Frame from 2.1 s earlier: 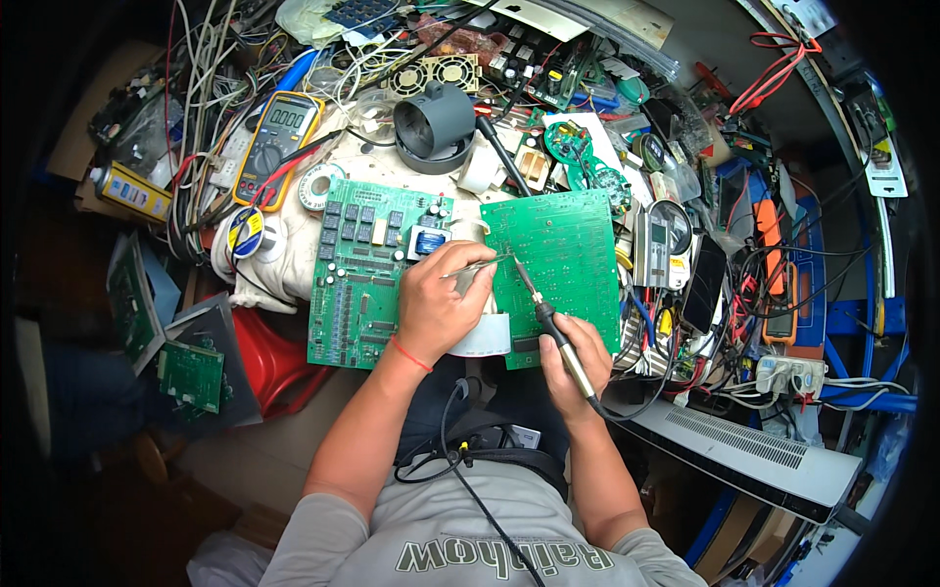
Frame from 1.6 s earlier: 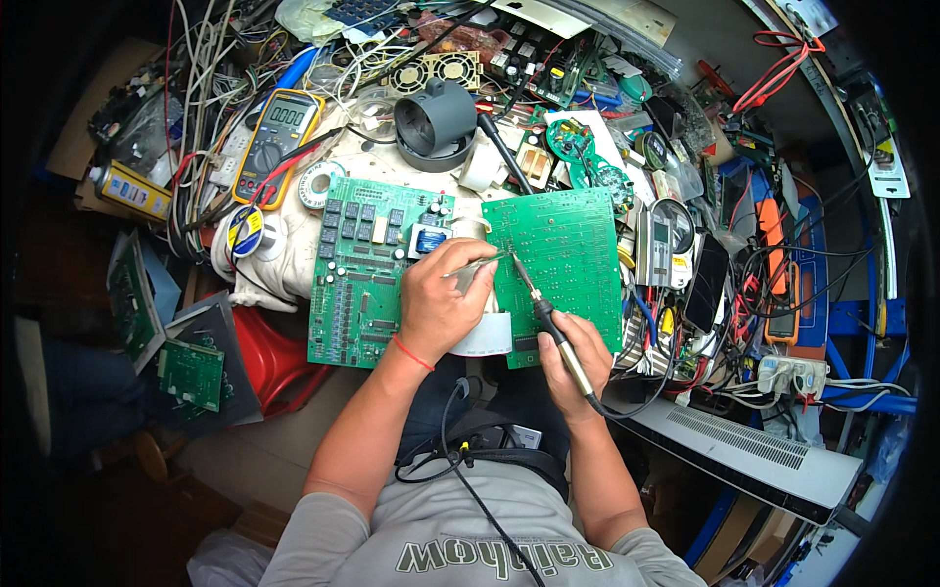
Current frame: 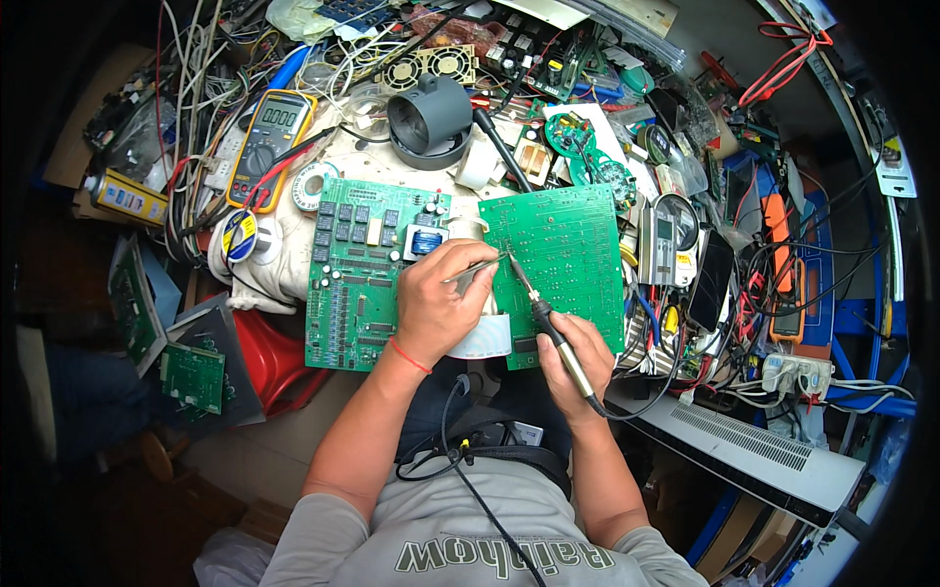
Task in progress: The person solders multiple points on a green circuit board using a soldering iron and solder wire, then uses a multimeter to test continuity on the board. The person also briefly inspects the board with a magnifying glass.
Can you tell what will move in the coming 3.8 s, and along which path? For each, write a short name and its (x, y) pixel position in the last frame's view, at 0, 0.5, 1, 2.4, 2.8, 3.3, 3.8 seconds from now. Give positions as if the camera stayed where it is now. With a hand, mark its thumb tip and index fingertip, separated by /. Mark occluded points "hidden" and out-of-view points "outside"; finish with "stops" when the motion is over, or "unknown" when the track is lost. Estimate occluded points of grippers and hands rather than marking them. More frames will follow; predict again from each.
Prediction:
soldering iron: (552, 327) (553, 327) (553, 328) (710, 269) (705, 144) (734, 147) (746, 219)
metal tweezers: (473, 269) (473, 270) (473, 269) (449, 275) (452, 281) (456, 279) (453, 270)
left hand: (491, 266)/(491, 253) (492, 266)/(492, 255) (491, 267)/(492, 255) (477, 272)/(476, 257) (476, 279)/(474, 264) (478, 278)/(476, 263) (479, 269)/(475, 255)
right hand: (540, 339)/(554, 314) (539, 340)/(554, 315) (540, 340)/(555, 315) (716, 268)/(707, 244) (696, 131)/(702, 119) (739, 143)/(730, 132) (770, 243)/(749, 213)

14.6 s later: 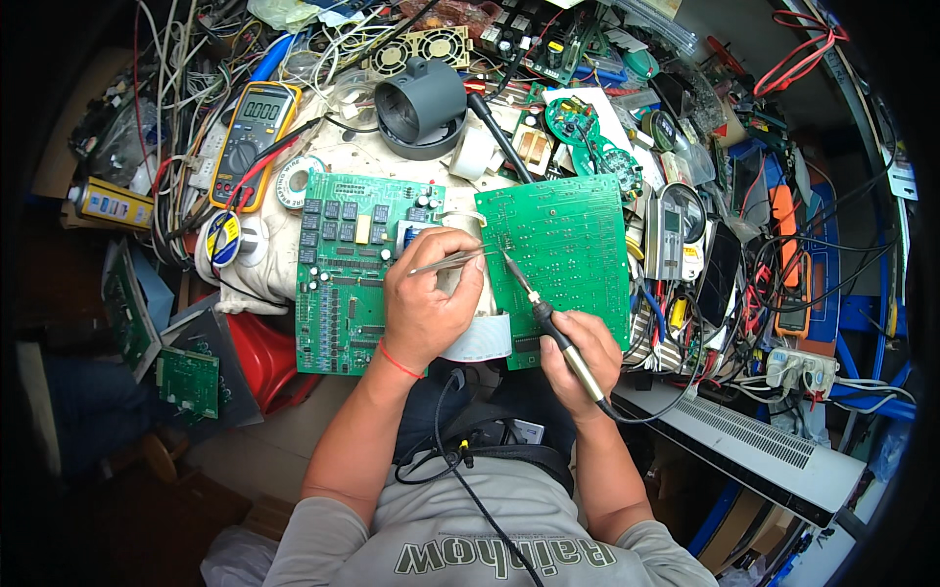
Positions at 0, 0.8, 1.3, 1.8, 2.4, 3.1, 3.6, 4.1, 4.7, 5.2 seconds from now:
soldering iron: (554, 330) (553, 326) (559, 329) (560, 326) (558, 326) (589, 326) (619, 352) (655, 368) (661, 391) (668, 399)
metal tweezers: (446, 261) (448, 262) (448, 263) (448, 264) (447, 263) (446, 257) (422, 249) (213, 308) (281, 214) (277, 215)
left hand: (476, 261)/(472, 248) (475, 260)/(472, 249) (477, 258)/(472, 248) (477, 258)/(472, 247) (477, 256)/(472, 248) (473, 253)/(470, 244) (461, 244)/(458, 230) (236, 305)/(239, 284) (284, 245)/(276, 241) (272, 246)/(262, 235)
right hand: (542, 338)/(556, 312) (542, 335)/(555, 309) (546, 335)/(562, 311) (548, 333)/(563, 309) (545, 333)/(562, 308) (576, 337)/(594, 312) (607, 361)/(622, 335) (652, 379)/(664, 349) (660, 404)/(672, 374) (663, 410)/(677, 380)

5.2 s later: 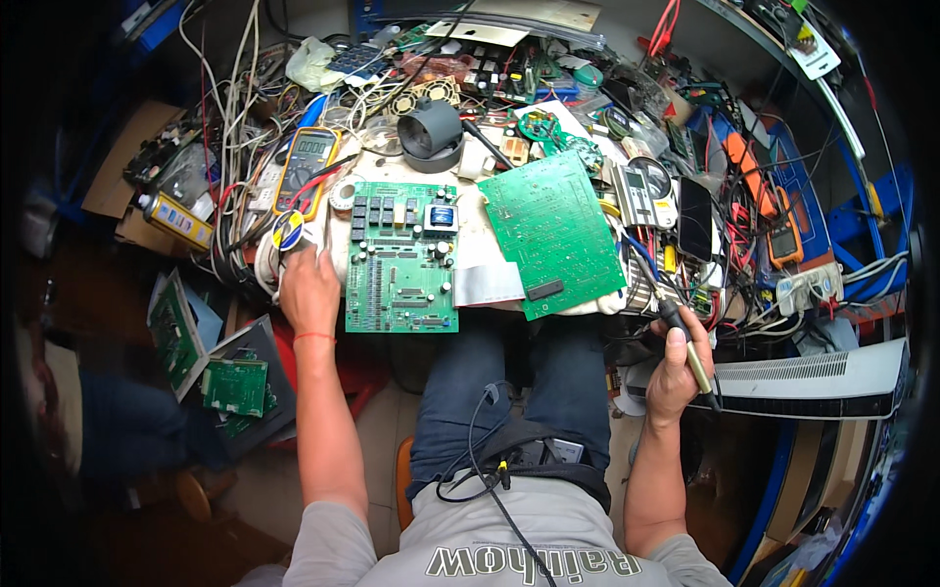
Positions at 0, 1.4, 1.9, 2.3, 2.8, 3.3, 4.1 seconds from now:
soldering iron: (676, 323) (650, 276) (645, 256) (651, 267) (644, 270) (632, 263) (685, 98)
left hand: (323, 250)/(313, 246) (328, 326)/(330, 321) (309, 288)/(313, 284) (320, 286)/(329, 288) (473, 242)/(464, 256) (497, 254)/(488, 245) (444, 305)/(442, 296)
right hand: (673, 331)/(679, 306) (658, 282)/(658, 266) (654, 261)/(651, 247) (660, 271)/(656, 257) (650, 276)/(648, 261) (635, 270)/(635, 256) (688, 90)/(679, 95)

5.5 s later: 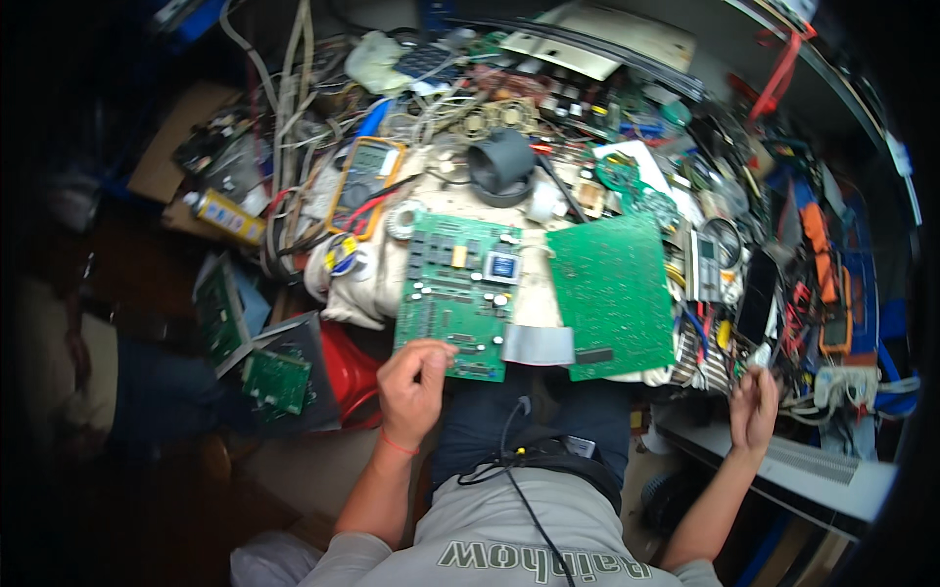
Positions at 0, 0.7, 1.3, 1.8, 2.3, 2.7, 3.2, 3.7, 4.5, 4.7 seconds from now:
red multimeter probe: (367, 207) (379, 260) (401, 344) (516, 454) (573, 478) (570, 447) (537, 404) (523, 306) (537, 302) (535, 302)
black multimeter probe: (392, 188) (391, 190) (388, 356) (514, 437) (579, 481) (598, 417) (611, 352) (618, 302) (596, 312) (596, 312)
left hand: (441, 349)/(444, 354) (371, 206)/(365, 198) (389, 374)/(370, 362) (360, 187)/(355, 202) (365, 194)/(357, 190) (418, 243)/(418, 240) (534, 366)/(542, 334) (548, 296)/(549, 277) (559, 296)/(557, 281) (557, 294)/(556, 281)
right hand: (768, 371)/(753, 366) (720, 379)/(703, 375) (519, 430)/(523, 405) (497, 437)/(495, 419) (531, 467)/(543, 450) (528, 478)/(529, 450) (591, 441)/(598, 417) (605, 306)/(611, 278) (584, 312)/(590, 289) (584, 311)/(590, 291)

